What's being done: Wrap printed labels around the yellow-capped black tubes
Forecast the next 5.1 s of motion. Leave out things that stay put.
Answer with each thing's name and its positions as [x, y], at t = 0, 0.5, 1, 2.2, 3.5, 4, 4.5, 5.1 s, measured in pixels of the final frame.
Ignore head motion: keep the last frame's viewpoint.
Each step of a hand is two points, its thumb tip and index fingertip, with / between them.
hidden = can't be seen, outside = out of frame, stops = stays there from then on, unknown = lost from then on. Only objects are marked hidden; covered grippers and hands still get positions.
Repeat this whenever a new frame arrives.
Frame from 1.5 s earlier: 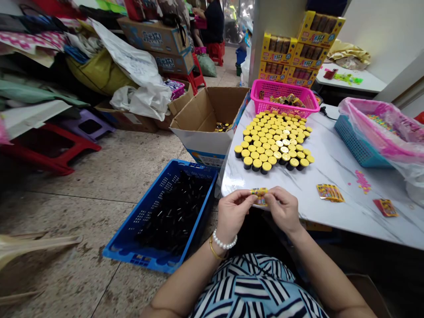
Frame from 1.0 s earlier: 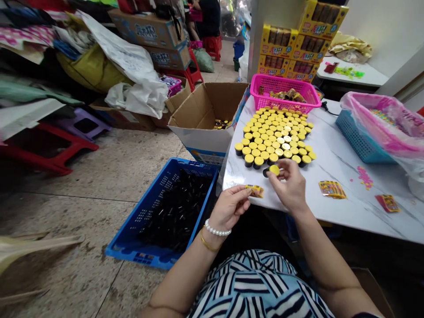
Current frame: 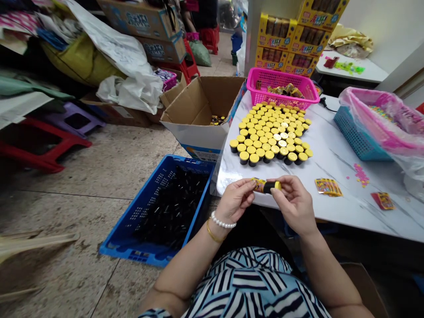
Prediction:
yellow printed label sleeve: [260, 185] [256, 188] [267, 187] [267, 186] [271, 184] [272, 188] [274, 177] hidden
yellow-capped black tube: [271, 186] [266, 191] [272, 189] [268, 189] [272, 185] [273, 189] [275, 177] hidden
left hand: [259, 182]/[259, 185] [263, 190]/[263, 183] [274, 196]/[274, 182] [271, 180]/[272, 190] [274, 184]/[277, 175] [274, 178]/[275, 181] [270, 173]/[274, 179] [269, 176]/[273, 179]
right hand: [274, 190]/[277, 182] [274, 198]/[273, 188] [278, 198]/[280, 188] [276, 193]/[275, 188] [279, 193]/[282, 184] [280, 189]/[278, 183] [284, 176]/[283, 172] [325, 144]/[324, 143]

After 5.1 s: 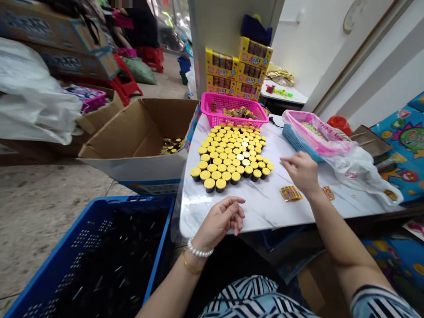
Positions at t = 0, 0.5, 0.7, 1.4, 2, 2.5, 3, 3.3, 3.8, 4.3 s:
yellow printed label sleeve: hidden [277, 194] [255, 207] [247, 212] [242, 208] [236, 208] [240, 204] [241, 204] [249, 199] [238, 211]
yellow-capped black tube: [256, 175] [256, 175] [256, 175] [256, 175] [256, 175] [256, 175] [253, 202] [253, 203] [263, 201] [243, 210]
left hand: [240, 201]/[244, 202] [258, 203]/[255, 203] [254, 208]/[251, 210] [240, 213]/[242, 213] [238, 209]/[236, 209] [235, 207]/[234, 206] [239, 201]/[236, 203] [241, 200]/[239, 202] [236, 202]/[232, 192] [250, 215]/[247, 204]
right hand: [281, 159]/[280, 157] [279, 198]/[277, 195] [259, 211]/[260, 195] [254, 209]/[250, 214] [243, 211]/[243, 214] [255, 178]/[260, 177] [258, 205]/[256, 194] [255, 208]/[259, 198] [259, 209]/[264, 196] [254, 218]/[252, 206]

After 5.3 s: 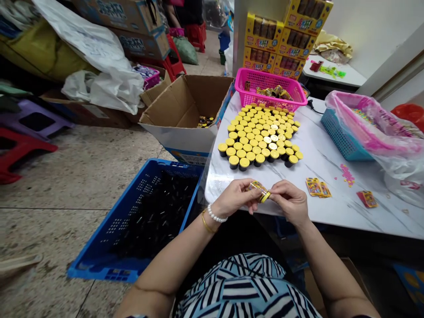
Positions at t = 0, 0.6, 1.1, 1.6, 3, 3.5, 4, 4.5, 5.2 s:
yellow printed label sleeve: [259, 190] [258, 193] [262, 185] [259, 180] [260, 186] [258, 185] [261, 183] [259, 179] hidden
yellow-capped black tube: [262, 194] [258, 196] [265, 189] [264, 183] [262, 189] [261, 189] [264, 188] [261, 182] hidden
left hand: [266, 189]/[264, 191] [262, 184]/[259, 194] [267, 181]/[262, 188] [268, 189]/[266, 185] [263, 180]/[259, 191] [268, 184]/[256, 201] [266, 179]/[261, 199] [264, 179]/[257, 201] [268, 183]/[270, 192]
right hand: [269, 195]/[270, 191] [262, 202]/[262, 199] [266, 199]/[271, 188] [266, 189]/[266, 177] [267, 194]/[268, 192] [268, 191]/[267, 187] [265, 192]/[263, 181] [264, 188]/[260, 177] [313, 153]/[311, 151]

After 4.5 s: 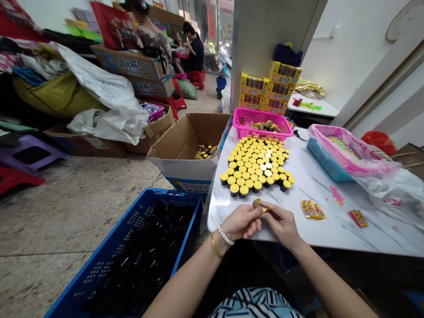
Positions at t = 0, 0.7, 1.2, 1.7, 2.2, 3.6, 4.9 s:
yellow printed label sleeve: hidden hidden [287, 204] [265, 215] [269, 218] [266, 153] [273, 169]
left hand: [263, 205]/[259, 227] [267, 209]/[270, 218] [274, 210]/[270, 210] [259, 213]/[259, 214] [255, 216]/[254, 219] [264, 149]/[263, 153] [273, 167]/[270, 170]
right hand: [263, 214]/[259, 203] [302, 179]/[301, 177] [290, 207]/[288, 203] [269, 211]/[266, 221] [272, 216]/[267, 221] [274, 175]/[274, 164] [269, 190]/[276, 185]

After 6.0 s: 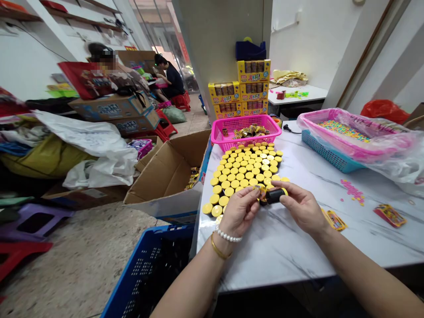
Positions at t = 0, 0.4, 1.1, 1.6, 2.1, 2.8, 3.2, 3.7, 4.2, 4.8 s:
yellow printed label sleeve: [262, 194] [264, 195] [265, 193] [267, 192] [267, 195] [262, 198] [265, 198] [269, 204] [269, 212] [263, 195]
yellow-capped black tube: [276, 195] [276, 194] [279, 191] [281, 192] [281, 196] [268, 199] [269, 198] [274, 207] [272, 215] [268, 196]
left hand: [261, 189]/[259, 194] [262, 189]/[263, 196] [266, 191]/[264, 192] [267, 192]/[263, 193] [265, 192]/[261, 194] [272, 202]/[268, 191] [273, 201]/[271, 193] [270, 199]/[272, 202] [264, 192]/[273, 212] [271, 198]/[270, 193]
right hand: [279, 196]/[273, 183] [277, 199]/[274, 188] [285, 191]/[275, 185] [279, 197]/[279, 186] [278, 202]/[276, 189] [277, 205]/[273, 190] [274, 203]/[275, 196] [279, 207]/[276, 200] [277, 218]/[277, 211] [273, 203]/[274, 194]

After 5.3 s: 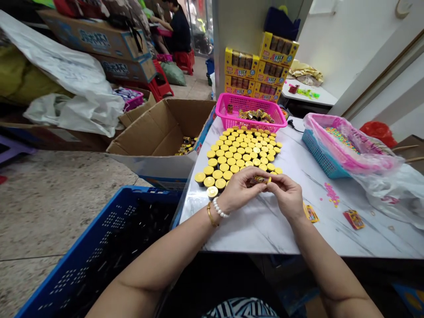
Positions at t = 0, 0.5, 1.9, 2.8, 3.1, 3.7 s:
yellow-capped black tube: [265, 180] [261, 182] [264, 190] hidden hidden hidden
left hand: [269, 184]/[269, 173] [268, 179]/[265, 178] [267, 175]/[263, 195] [268, 177]/[268, 179] [274, 187]/[272, 192] [281, 199]/[277, 200]
right hand: [267, 183]/[269, 176] [263, 190]/[266, 176] [267, 196]/[269, 191] [273, 128]/[277, 115] [297, 198]/[295, 194] [279, 204]/[278, 198]

